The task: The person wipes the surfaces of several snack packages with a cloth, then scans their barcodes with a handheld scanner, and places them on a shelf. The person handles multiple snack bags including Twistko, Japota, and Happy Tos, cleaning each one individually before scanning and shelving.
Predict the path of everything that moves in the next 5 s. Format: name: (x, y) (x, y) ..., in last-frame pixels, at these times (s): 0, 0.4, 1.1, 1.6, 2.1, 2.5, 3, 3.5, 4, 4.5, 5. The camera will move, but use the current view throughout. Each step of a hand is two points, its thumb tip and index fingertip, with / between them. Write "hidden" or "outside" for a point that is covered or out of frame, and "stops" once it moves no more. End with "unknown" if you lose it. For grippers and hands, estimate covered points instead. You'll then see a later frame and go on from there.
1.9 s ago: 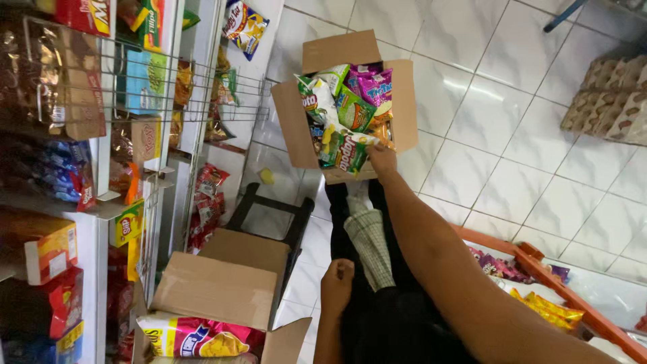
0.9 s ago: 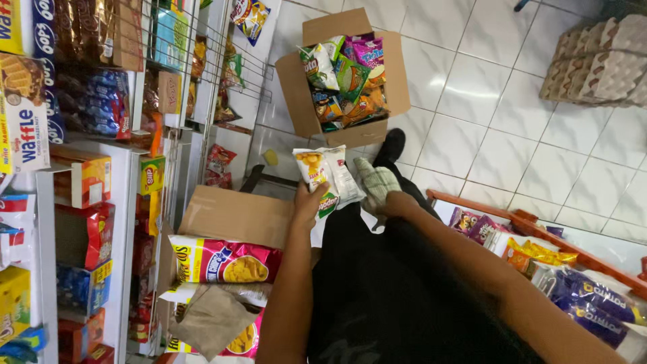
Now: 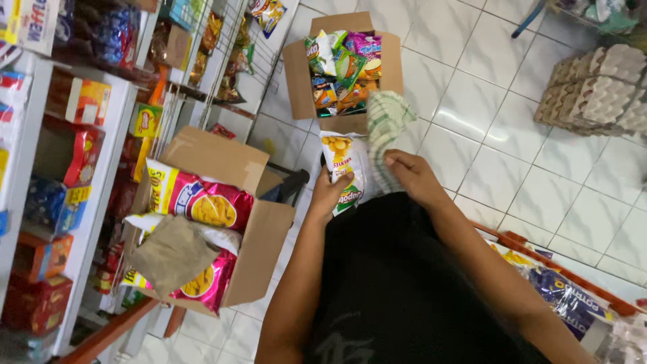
white and green Japota chip bag: (346, 169) (336, 199) (253, 298) (186, 356) outside outside (211, 356) (271, 355) (304, 327) (346, 320) (313, 251)
white and green checked cloth: (386, 131) (359, 157) (273, 259) (238, 314) stops
folded grey-brown rag: (173, 255) (173, 255) (173, 255) (173, 255) (154, 264) (153, 357) (202, 279) (248, 324) (328, 268) (375, 265) (333, 316)
left hand: (351, 174)/(346, 163) (352, 212)/(343, 189) (264, 299)/(243, 277) (182, 363)/(166, 352) outside outside/(168, 350) outside/(197, 337) (274, 344)/(263, 306) (306, 338)/(285, 293) (355, 334)/(342, 294) (318, 271)/(306, 238)
right hand: (390, 161)/(386, 157) (355, 163)/(347, 147) (288, 226)/(278, 228) (226, 252)/(235, 229) (171, 261)/(173, 254) outside/(151, 333) (223, 266)/(242, 272) (258, 335)/(255, 295) (343, 264)/(337, 250) (404, 265)/(389, 258) (314, 329)/(337, 284)

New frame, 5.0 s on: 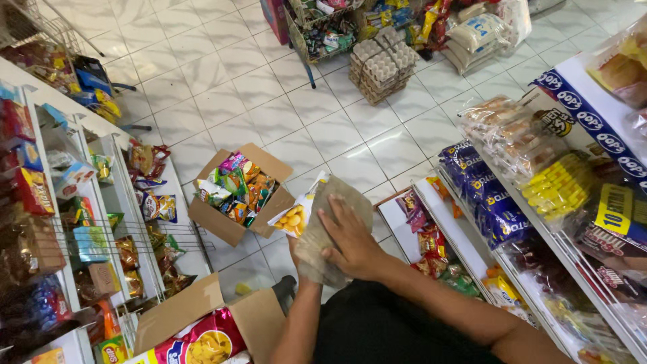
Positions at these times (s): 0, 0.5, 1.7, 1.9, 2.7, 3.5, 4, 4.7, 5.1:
white and green Japota chip bag: (303, 214) (316, 233) (332, 269) (323, 293) outside outside outside outside outside
folded grey-brown rag: (332, 227) (332, 199) (343, 221) (342, 225) outside outside outside outside outside
left hand: (313, 223)/(296, 213) (323, 232)/(303, 223) (331, 266)/(315, 255) (294, 283)/(302, 270) outside outside outside outside outside
right hand: (327, 247)/(323, 209) (337, 182)/(327, 194) (352, 205)/(339, 215) (355, 203)/(334, 214) outside/(254, 363) outside outside outside outside

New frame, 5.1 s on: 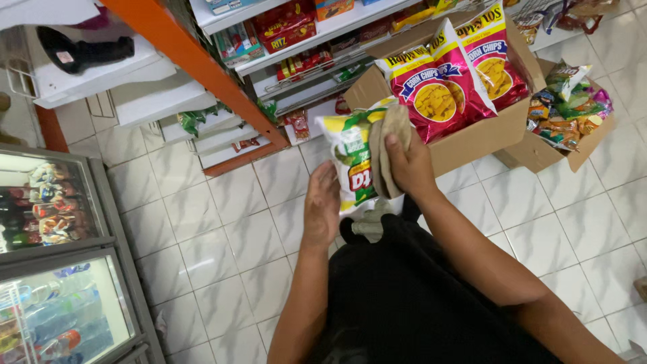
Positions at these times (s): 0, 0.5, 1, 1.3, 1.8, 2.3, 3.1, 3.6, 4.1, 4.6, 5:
white and green Japota chip bag: (356, 162) (338, 165) (332, 149) (308, 155) (321, 139) (316, 145) (309, 154) (370, 202) (364, 189) (367, 195) (372, 183)
folded grey-brown rag: (389, 147) (410, 127) (382, 150) (411, 146) (372, 155) (353, 151) (374, 166) (383, 131) (394, 142) (401, 139) (422, 132)
left hand: (325, 190)/(330, 162) (325, 167)/(305, 157) (321, 161)/(310, 151) (292, 163)/(277, 158) (319, 176)/(306, 157) (358, 189)/(341, 165) (280, 169)/(280, 153) (353, 180)/(376, 177) (326, 217)/(335, 177) (353, 193)/(342, 176) (346, 185)/(340, 173)
right hand: (390, 135)/(391, 125) (428, 115)/(408, 116) (391, 141)/(370, 147) (442, 133)/(416, 124) (349, 204)/(349, 149) (332, 177)/(327, 133) (358, 181)/(357, 144) (407, 141)/(396, 134) (398, 137)/(398, 134) (409, 124)/(400, 151) (443, 110)/(419, 127)

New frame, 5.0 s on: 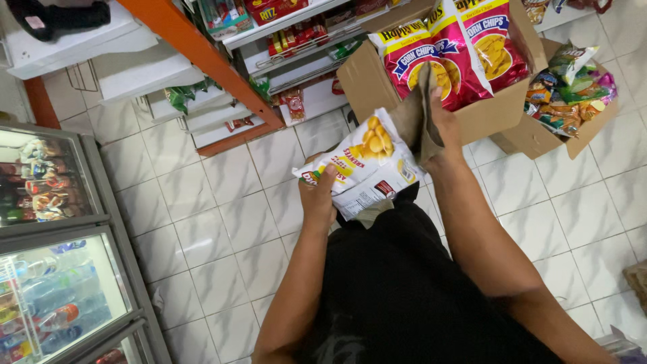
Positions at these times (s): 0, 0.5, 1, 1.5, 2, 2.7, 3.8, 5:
white and green Japota chip bag: (361, 167) (366, 140) (364, 111) (388, 60) (396, 86) (406, 115) (291, 203) (315, 209)
white and green checked cloth: (372, 212) (372, 212) (372, 212) (372, 212) (372, 212) (372, 212) (361, 196) (307, 162)
folded grey-brown rag: (420, 116) (398, 120) (421, 100) (397, 95) (394, 107) (440, 90) (464, 64) (464, 64)
left hand: (333, 168)/(329, 155) (343, 148)/(345, 135) (335, 126)/(339, 117) (390, 82)/(388, 84) (444, 93)/(425, 76) (383, 118)/(377, 119) (271, 203)/(272, 202) (300, 186)/(310, 194)
right hand: (439, 93)/(413, 110) (419, 95)/(411, 116) (461, 73)/(441, 73) (420, 101)/(421, 52) (431, 99)/(419, 65) (488, 52)/(487, 35) (375, 179)/(380, 177) (312, 197)/(309, 178)

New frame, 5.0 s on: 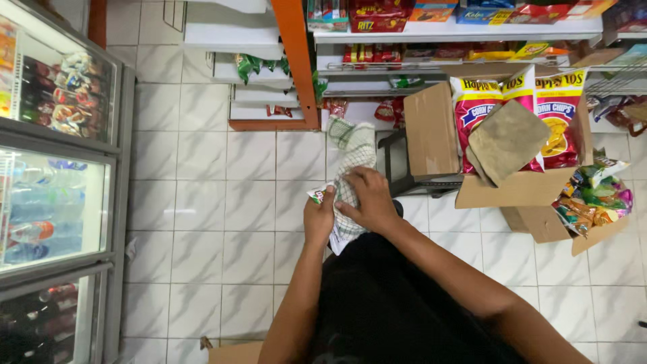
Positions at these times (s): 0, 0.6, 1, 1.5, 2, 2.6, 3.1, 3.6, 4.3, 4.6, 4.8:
white and green Japota chip bag: (337, 214) (336, 215) (343, 219) (339, 213) (348, 217) (344, 207) (302, 204) (330, 211) (323, 198) (297, 187) (297, 181)
white and green checked cloth: (355, 167) (363, 185) (361, 188) (373, 186) (377, 207) (401, 181) (334, 186) (363, 179) (355, 193) (333, 203) (340, 206)
left hand: (332, 187)/(336, 198) (332, 188)/(335, 189) (340, 199)/(340, 205) (314, 206)/(321, 202) (296, 212)/(306, 196) (342, 199)/(326, 185) (305, 193)/(300, 197) (312, 195)/(310, 203) (303, 184)/(308, 189) (269, 187)/(282, 186) (266, 186)/(277, 181)
right hand: (342, 202)/(346, 182) (344, 200)/(338, 172) (359, 162)/(362, 151) (378, 145)/(366, 161) (368, 188)/(373, 186) (428, 159)/(406, 161) (320, 215)/(314, 188) (369, 145)/(357, 149) (354, 164)/(359, 162) (336, 196)/(342, 177) (337, 187)/(339, 180)

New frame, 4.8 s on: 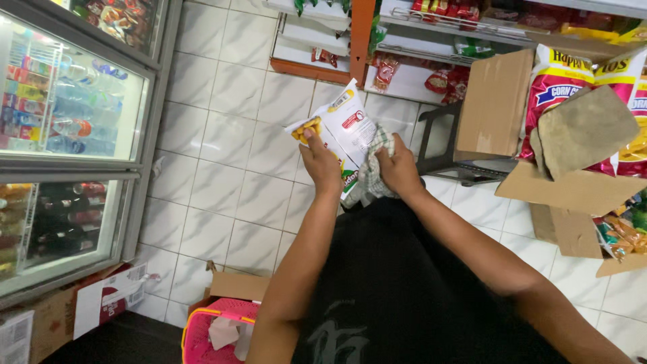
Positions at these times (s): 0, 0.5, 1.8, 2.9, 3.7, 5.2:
white and green Japota chip bag: (337, 133) (338, 120) (416, 207) (625, 282) (549, 194) (222, 44)
white and green checked cloth: (375, 167) (370, 151) (437, 157) (622, 295) (575, 236) (270, 98)
left hand: (304, 132)/(314, 130) (316, 127)/(314, 129) (413, 173)/(404, 170) outside/(630, 255) (528, 164)/(542, 160) (195, 68)/(192, 51)
right hand: (377, 147)/(379, 140) (379, 176)/(374, 153) (428, 177)/(433, 160) outside/(615, 260) (606, 241)/(570, 224) (258, 7)/outside

